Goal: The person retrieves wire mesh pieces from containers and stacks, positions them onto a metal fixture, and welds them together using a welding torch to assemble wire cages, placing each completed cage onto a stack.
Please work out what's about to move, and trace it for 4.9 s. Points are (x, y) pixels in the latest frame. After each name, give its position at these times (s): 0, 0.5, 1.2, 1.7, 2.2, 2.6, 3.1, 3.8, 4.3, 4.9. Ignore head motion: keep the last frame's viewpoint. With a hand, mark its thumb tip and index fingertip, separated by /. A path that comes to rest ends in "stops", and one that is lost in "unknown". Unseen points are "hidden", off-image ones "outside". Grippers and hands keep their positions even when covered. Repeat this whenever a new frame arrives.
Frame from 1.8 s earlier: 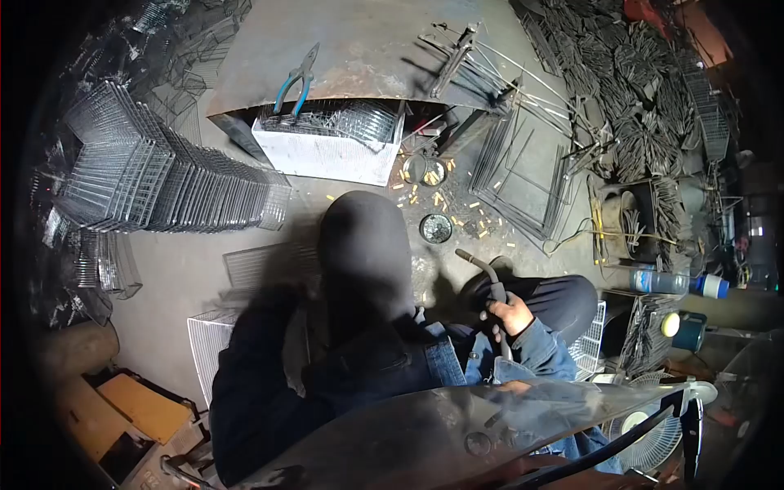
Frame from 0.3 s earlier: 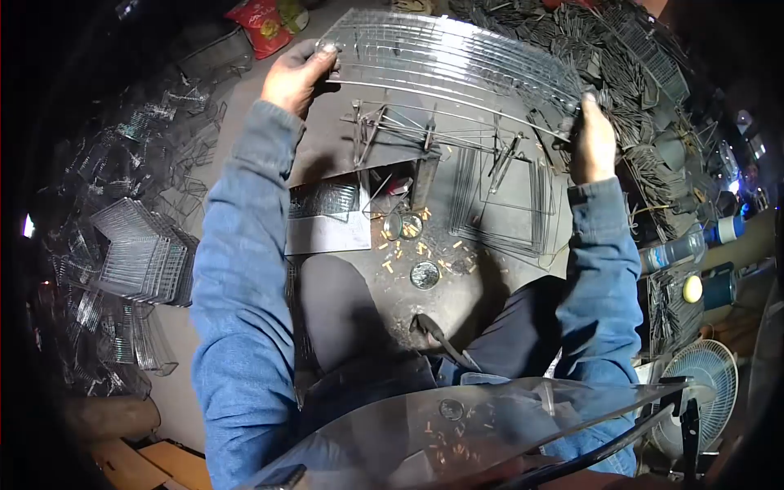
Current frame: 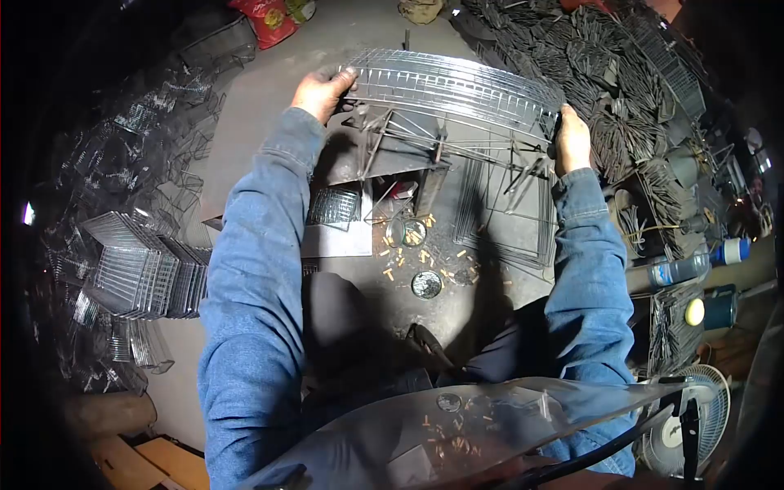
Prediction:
long bent wire mesh: (456, 88) (456, 105) (447, 98) (447, 98) (447, 98) (447, 98) (447, 98) (459, 102) (464, 104) (461, 110)
small wire mesh panel: hidden hidden hidden hidden hidden (232, 406) (394, 301) (469, 188) (473, 182) (471, 189)
rotating metal rod fixture: (443, 147) (443, 147) (429, 169) (473, 156) (487, 135) (473, 136) (468, 204) stops
left hand: (355, 68)/(354, 72) (367, 126)/(363, 128) (359, 295)/(352, 292) (289, 415)/(278, 416) (255, 393)/(254, 397) (219, 423)/(222, 419) (335, 277)/(347, 284) (478, 203)/(493, 140) (470, 195)/(490, 143) (464, 190)/(487, 143)
right hand: (567, 103)/(552, 116) (565, 106)/(549, 115) (450, 215)/(454, 204) (507, 190)/(506, 186) (526, 171)/(526, 171) (524, 179)/(533, 164) (448, 303)/(436, 299) (485, 200)/(483, 201) (480, 200)/(476, 194) (443, 267)/(457, 257)

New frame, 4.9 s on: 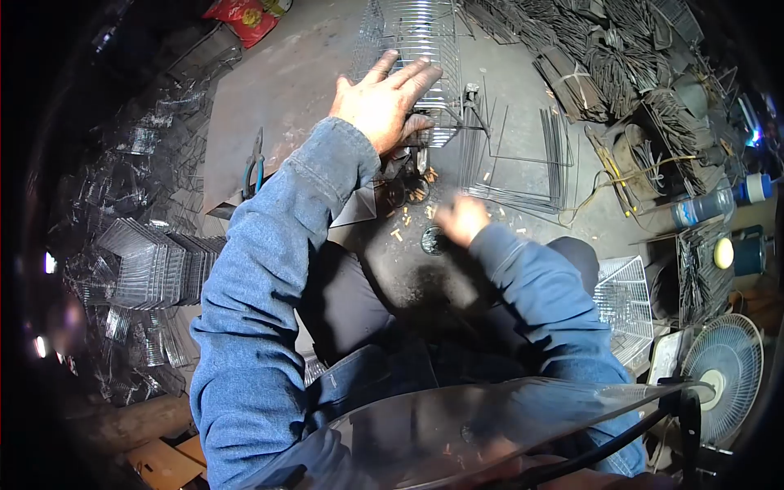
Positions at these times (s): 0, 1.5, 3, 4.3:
welding torch: hidden (557, 225) (544, 218) (583, 139)
long bent wire mesh: (413, 49) (416, 48) (419, 47) (384, 41)
small wire mesh panel: (429, 120) (425, 125) (427, 124) (505, 59)
rotating metal rod fixture: (426, 135) (426, 135) (426, 135) (479, 85)
left hand: (422, 122)/(435, 70) (423, 123)/(432, 71) (428, 122)/(422, 73) (499, 71)/(515, 37)
right hand: (433, 214)/(450, 202) (544, 259)/(531, 227) (525, 261)/(520, 224) (550, 173)/(548, 160)

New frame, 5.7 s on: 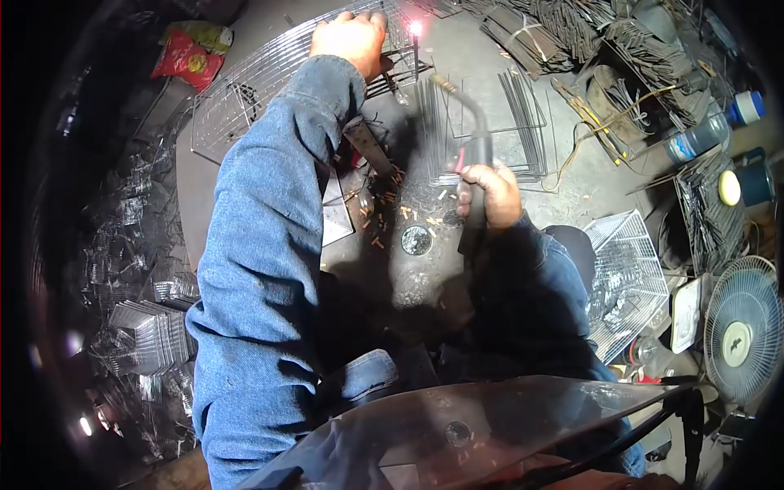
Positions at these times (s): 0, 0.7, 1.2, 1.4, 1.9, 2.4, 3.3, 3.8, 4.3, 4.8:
welding torch: (479, 153) (467, 148) (458, 148) (456, 151) (455, 203) (458, 310) (434, 327) stops
long bent wire mesh: (282, 73) (278, 71) (276, 72) (274, 75) (298, 84) (311, 63) (298, 68) stops
small wire mesh panel: (398, 49) (398, 40) (400, 47) (399, 49) (294, 34) hidden hidden hidden hidden hidden
small wire mesh panel: hidden hidden hidden hidden hidden hidden (626, 290) (389, 218) (274, 155) (316, 157)
rotating metal rod fixture: (374, 88) (374, 88) (374, 88) (374, 88) (258, 167) (316, 151) (290, 162) stops
left hand: (383, 61)/(372, 23) (366, 44)/(368, 11) (383, 61)/(371, 16) (384, 60)/(372, 17) (269, 89)/(271, 57) (271, 133)/(272, 93) (424, 290)/(428, 270) (321, 216)/(294, 149) (234, 159)/(228, 139) (276, 166)/(260, 130)
right hand: (466, 172)/(461, 162) (459, 168)/(451, 158) (443, 176)/(445, 165) (441, 176)/(444, 168) (447, 239)/(452, 217) (490, 318)/(488, 299) (640, 289)/(650, 276) (466, 188)/(453, 149) (322, 162)/(331, 150) (366, 148)/(373, 144)

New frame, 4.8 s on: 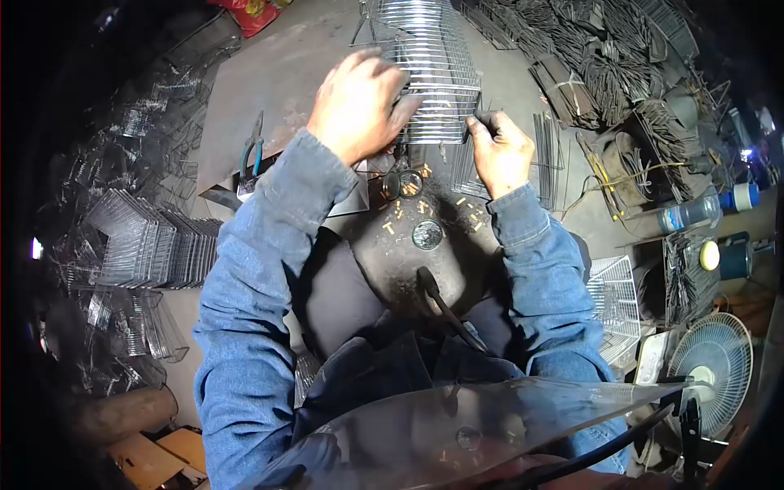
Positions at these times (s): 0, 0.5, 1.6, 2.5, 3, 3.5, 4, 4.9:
welding torch: (443, 309) (443, 309) (524, 214) (518, 220) (536, 211) (533, 206) (531, 207) (575, 132)
long bent wire mesh: (423, 34) (417, 40) (418, 56) (419, 62) (420, 46) (415, 39) (417, 40) (428, 34)
small wire mesh panel: (439, 108) (431, 112) (427, 117) (426, 121) (421, 118) (416, 117) (419, 117) (519, 56)
rotating metal rod fixture: (410, 92) (410, 92) (410, 92) (410, 92) (410, 92) (410, 92) (410, 92) (477, 78)
left hand: (406, 98)/(408, 62) (425, 108)/(434, 61) (403, 109)/(416, 61) (405, 108)/(421, 62) (403, 108)/(416, 61) (403, 111)/(403, 67) (407, 109)/(413, 60) (486, 65)/(535, 39)
right hand: (475, 120)/(480, 120) (466, 133)/(472, 122) (513, 230)/(503, 228) (506, 240)/(496, 231) (514, 238)/(509, 221) (512, 233)/(506, 215) (509, 234)/(505, 213) (556, 145)/(553, 141)

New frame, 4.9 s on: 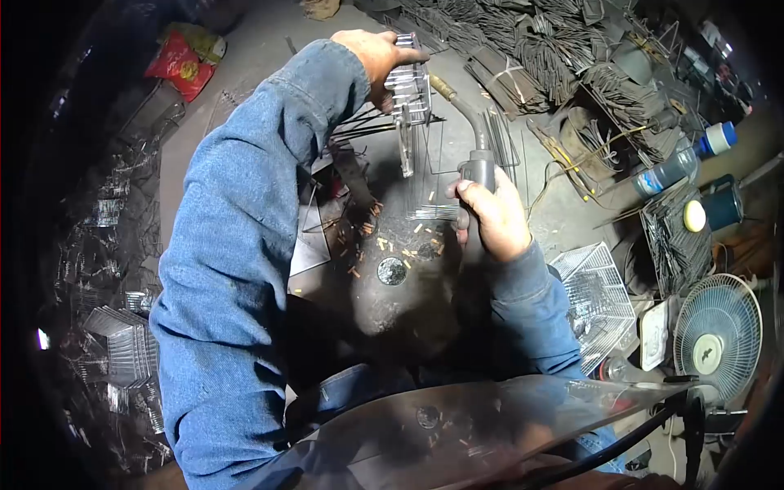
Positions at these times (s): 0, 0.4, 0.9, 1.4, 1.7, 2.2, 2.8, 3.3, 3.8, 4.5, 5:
welding torch: (480, 165) (478, 178) (477, 177) (495, 190) (487, 196) (484, 197) (488, 201) (487, 200) (487, 192) (455, 199) hidden
long bent wire mesh: (321, 83) (288, 91) (281, 88) (284, 90) (285, 87) (286, 87) (280, 92) (282, 90) (295, 100) (407, 33) (103, 387)
small wire mesh panel: (410, 83) (414, 79) (411, 77) (414, 86) (414, 84) (413, 84) (411, 84) (411, 83) (391, 65) hidden hidden
rotating metal rod fixture: (374, 122) (378, 124) (378, 124) (378, 124) (378, 124) (378, 124) (378, 124) (378, 124) (291, 156) (262, 184) (239, 207)
left hand: (375, 107)/(425, 55) (383, 101)/(418, 50) (400, 66)/(399, 48) (380, 102)/(426, 50) (381, 101)/(421, 45) (379, 87)/(416, 42) (381, 102)/(418, 43) (374, 92)/(412, 45) (371, 160)/(370, 103) (233, 124)/(234, 120) (138, 401)/(133, 391)
right hand: (464, 185)/(464, 175) (457, 196)/(460, 190) (457, 196)/(460, 185) (477, 209)/(476, 203) (472, 216)/(471, 211) (468, 217)/(467, 212) (473, 217)/(472, 206) (471, 219)/(469, 213) (474, 190)/(473, 187) (448, 168)/(446, 167) (487, 188)/(482, 186)

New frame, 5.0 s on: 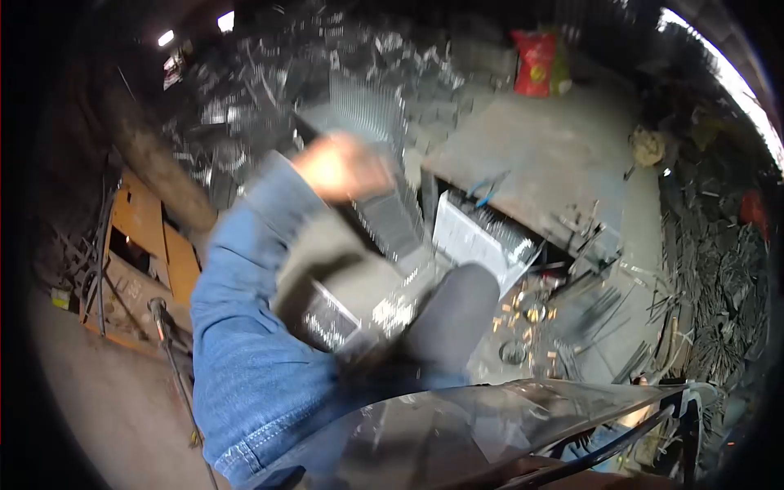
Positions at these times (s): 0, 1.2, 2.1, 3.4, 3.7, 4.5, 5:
long bent wire mesh: (394, 306) (438, 218) (653, 235) (642, 235) stops
rotating metal rod fixture: (586, 235) (586, 235) (586, 235) (604, 266) (604, 270) (613, 280) (611, 277)
left hand: (376, 177)/(377, 167) (427, 246)/(438, 243) (618, 191)/(610, 196) (407, 299)/(401, 305) (317, 340)/(309, 340) (327, 330)/(314, 330) (323, 332)/(312, 322)
right hand: (645, 380)/(641, 377) (487, 397)/(502, 387) (705, 265)/(701, 267) (611, 309)/(612, 307) (622, 313)/(623, 311) (642, 319)/(652, 319) (631, 311)/(632, 313)

